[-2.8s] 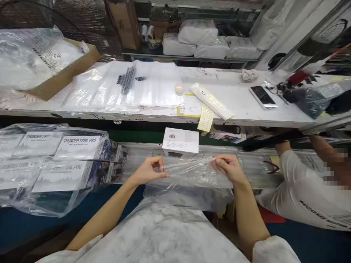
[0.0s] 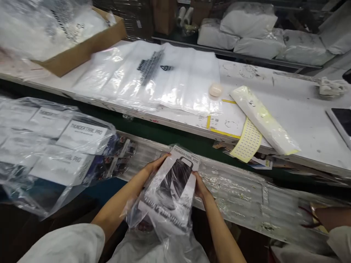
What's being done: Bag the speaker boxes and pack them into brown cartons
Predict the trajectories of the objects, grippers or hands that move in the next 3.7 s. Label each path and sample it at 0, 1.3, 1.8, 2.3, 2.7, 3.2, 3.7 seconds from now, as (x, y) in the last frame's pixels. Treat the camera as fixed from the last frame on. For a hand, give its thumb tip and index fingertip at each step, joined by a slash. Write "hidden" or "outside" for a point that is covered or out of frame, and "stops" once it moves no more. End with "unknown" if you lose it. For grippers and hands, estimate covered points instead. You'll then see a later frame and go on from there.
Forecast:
clear plastic bag: (163, 205) (126, 164) (127, 164) (110, 175) (101, 193) outside outside
white speaker box: (172, 187) (124, 164) (125, 164) (105, 176) (97, 200) outside outside
bagged speaker box: (61, 168) (65, 165) (71, 167) (44, 207) (22, 258) outside outside
left hand: (169, 154)/(170, 154) (49, 166)/(49, 167) (49, 166)/(55, 165) (29, 223)/(38, 224) outside outside outside
right hand: (187, 169)/(184, 169) (131, 173)/(139, 148) (137, 164)/(139, 161) (118, 173)/(119, 174) (106, 198)/(111, 197) outside outside

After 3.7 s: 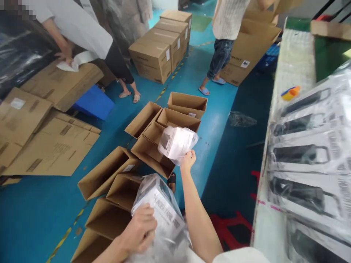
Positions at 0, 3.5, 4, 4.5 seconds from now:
clear plastic bag: (178, 145) (193, 148) (189, 145) (196, 145)
white speaker box: (178, 145) (193, 147) (189, 145) (196, 145)
bagged speaker box: (160, 219) hidden hidden (201, 182)
right hand: (186, 148)/(184, 152) (184, 141)/(180, 147) (180, 145)/(178, 149) (185, 144)/(175, 144)

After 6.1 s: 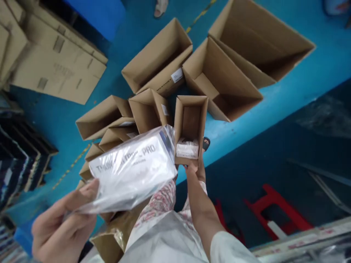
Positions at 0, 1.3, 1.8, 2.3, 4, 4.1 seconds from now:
bagged speaker box: hidden (229, 181) (223, 166) (214, 152) stops

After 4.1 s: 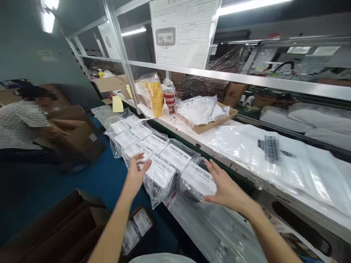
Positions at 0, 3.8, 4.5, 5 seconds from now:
bagged speaker box: (160, 178) (111, 251) (110, 248) (110, 246)
bagged speaker box: (199, 181) hidden hidden outside
brown carton: (135, 231) (135, 231) (121, 237) (116, 241)
left hand: (151, 158)/(144, 154) (119, 242)/(104, 249) outside outside

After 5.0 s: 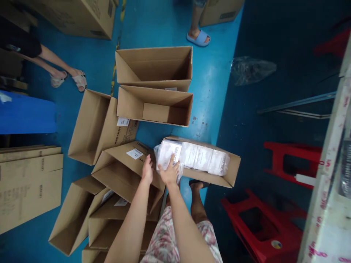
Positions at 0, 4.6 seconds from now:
brown carton: (199, 161) (237, 16)

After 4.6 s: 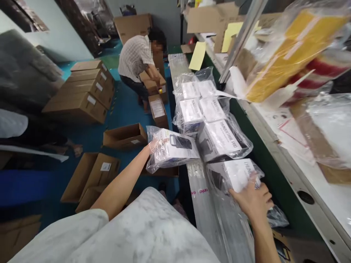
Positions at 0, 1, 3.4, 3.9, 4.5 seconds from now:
bagged speaker box: (173, 148) (138, 159) (170, 156) hidden hidden
bagged speaker box: (239, 178) (171, 163) (178, 155) hidden hidden
bagged speaker box: (190, 115) (190, 115) (163, 133) (139, 163) (140, 158)
bagged speaker box: (220, 140) (220, 140) (219, 141) (189, 154) (166, 163)
left hand: (169, 138)/(165, 138) (141, 160)/(133, 154) (158, 127)/(148, 117) (139, 155)/(131, 147) (145, 153)/(138, 145)
right hand: (229, 186)/(255, 173) (171, 166)/(182, 161) (211, 147)/(228, 131) unknown

